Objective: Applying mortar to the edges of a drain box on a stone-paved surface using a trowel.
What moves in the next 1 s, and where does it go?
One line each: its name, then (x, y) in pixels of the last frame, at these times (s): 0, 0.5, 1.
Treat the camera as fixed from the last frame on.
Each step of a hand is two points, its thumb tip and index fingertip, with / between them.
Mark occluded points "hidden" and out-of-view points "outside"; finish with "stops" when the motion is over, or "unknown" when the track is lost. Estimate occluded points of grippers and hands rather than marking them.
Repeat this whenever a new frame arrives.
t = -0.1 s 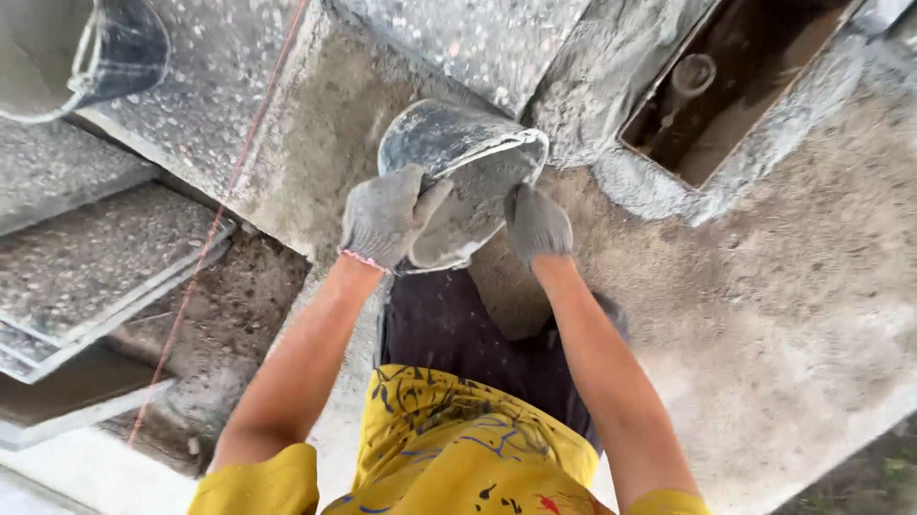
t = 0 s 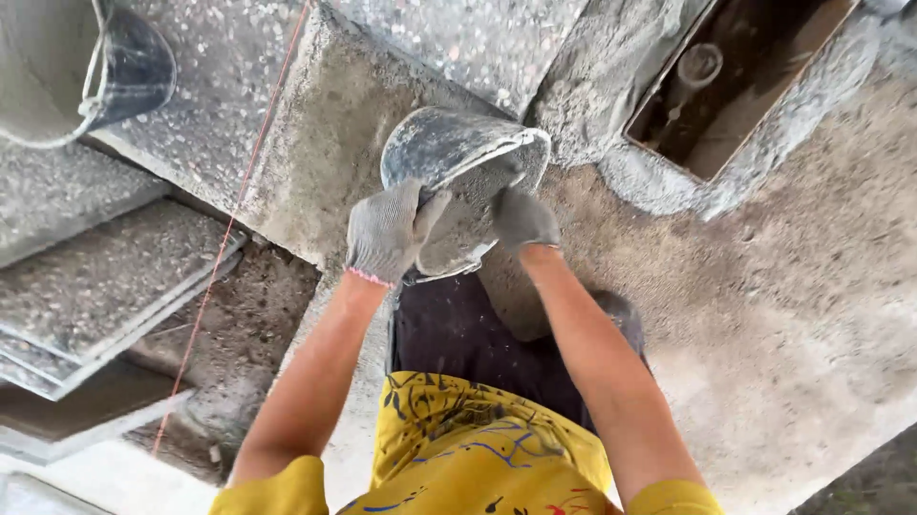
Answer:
dark mortar-coated bucket: (461, 186) (453, 190) (362, 186)
mortar trowel: (484, 200) (454, 265) (846, 303)
left hand: (447, 198)/(418, 210) (392, 208)/(373, 220) (290, 209)/(304, 239)
right hand: (504, 213)/(505, 225) (464, 241)/(455, 275) (741, 274)/(725, 289)

